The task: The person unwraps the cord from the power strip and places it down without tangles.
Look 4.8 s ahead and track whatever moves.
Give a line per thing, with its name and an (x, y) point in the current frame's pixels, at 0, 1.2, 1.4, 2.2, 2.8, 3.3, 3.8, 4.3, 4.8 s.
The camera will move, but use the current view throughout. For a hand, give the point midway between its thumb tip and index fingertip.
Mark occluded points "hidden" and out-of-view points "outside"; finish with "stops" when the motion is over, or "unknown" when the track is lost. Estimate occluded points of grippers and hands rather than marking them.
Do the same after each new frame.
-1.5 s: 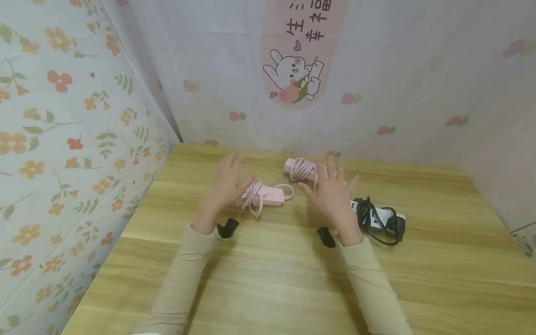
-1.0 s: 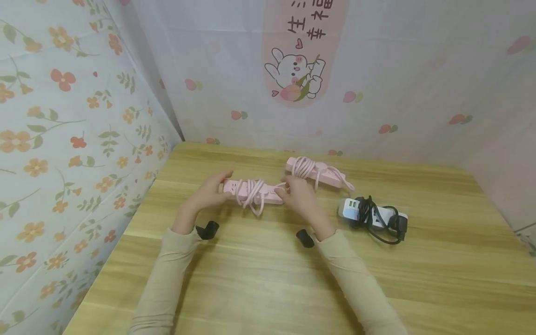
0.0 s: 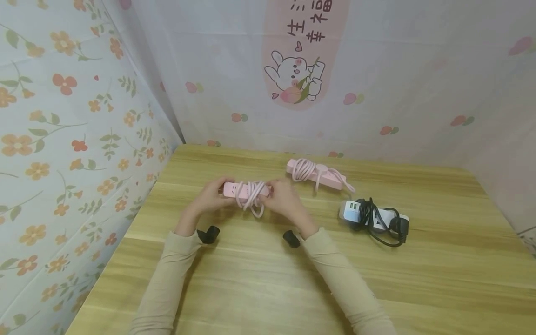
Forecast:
pink power strip with cord: (252, 192) (254, 193) (254, 190) (280, 179) (299, 179) stops
left hand: (237, 192) (237, 193) (238, 191) (263, 183) (281, 182) stops
right hand: (265, 193) (274, 183) (277, 182) (298, 177) (317, 179) (318, 184) (315, 181) stops

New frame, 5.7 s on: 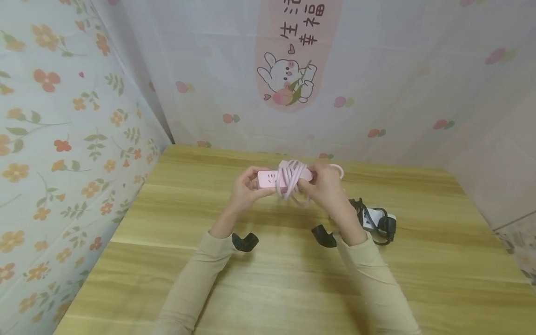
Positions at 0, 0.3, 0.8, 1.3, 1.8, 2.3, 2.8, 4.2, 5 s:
pink power strip with cord: (290, 178) (290, 179) (292, 177) (292, 177) (292, 178) (294, 179) (292, 178) (279, 156) (285, 159)
left hand: (274, 182) (275, 183) (275, 181) (276, 182) (276, 181) (278, 184) (275, 183) (255, 159) (257, 160)
right hand: (305, 180) (308, 185) (308, 181) (309, 179) (310, 180) (315, 188) (308, 186) (293, 217) (292, 232)

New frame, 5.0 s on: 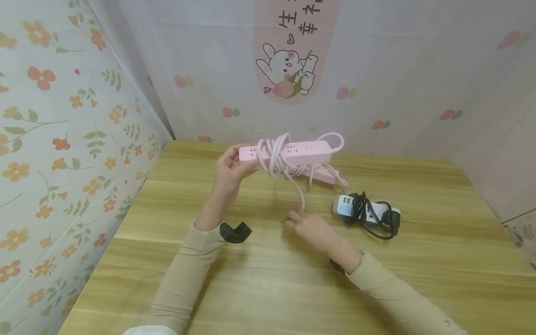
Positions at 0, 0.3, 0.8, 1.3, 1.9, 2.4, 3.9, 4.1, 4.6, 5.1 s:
pink power strip with cord: (285, 154) (286, 157) (288, 164) (282, 169) (266, 150) (265, 155) (265, 164) (266, 162) (269, 168) (267, 172)
left hand: (257, 155) (257, 157) (257, 162) (253, 165) (234, 151) (232, 153) (233, 158) (233, 157) (237, 161) (237, 164)
right hand: (294, 227) (290, 218) (297, 175) unknown

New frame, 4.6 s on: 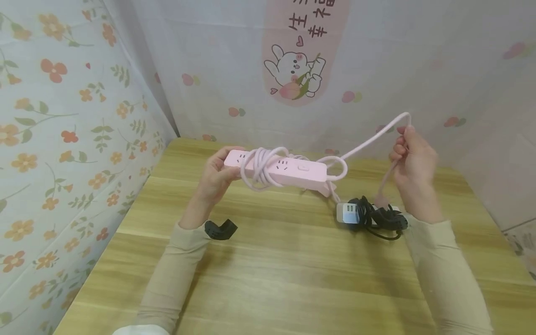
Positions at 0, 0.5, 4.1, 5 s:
pink power strip with cord: (276, 168) (274, 172) (242, 160) (252, 164)
left hand: (244, 160) (244, 163) (214, 154) (225, 154)
right hand: (402, 125) (419, 105) unknown

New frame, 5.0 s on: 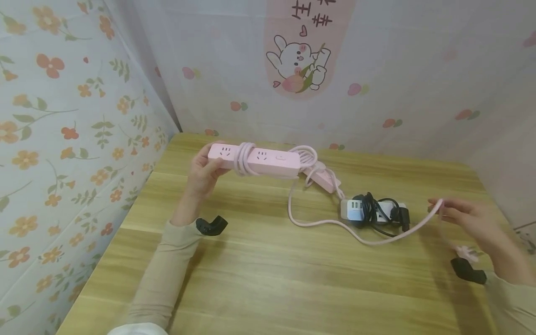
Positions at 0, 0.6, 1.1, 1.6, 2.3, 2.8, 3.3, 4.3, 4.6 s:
pink power strip with cord: (255, 160) (258, 158) (263, 159) (261, 164) (258, 159) (252, 156) (260, 171) (252, 158) (253, 161)
right hand: (439, 204) (392, 177) (297, 179) unknown

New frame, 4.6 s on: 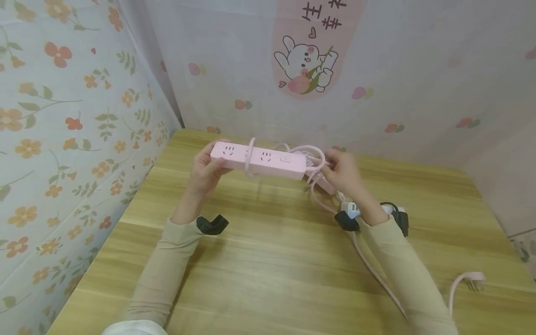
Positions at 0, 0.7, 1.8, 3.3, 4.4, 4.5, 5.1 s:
pink power strip with cord: (259, 160) (264, 167) (247, 154) (211, 176) (218, 189) (218, 189) (225, 194)
left hand: (228, 150) (234, 154) (219, 146) (186, 169) (196, 192) (197, 192) (205, 198)
right hand: (319, 162) (344, 136) (339, 200) (407, 205) (345, 263) (341, 267) (333, 269)

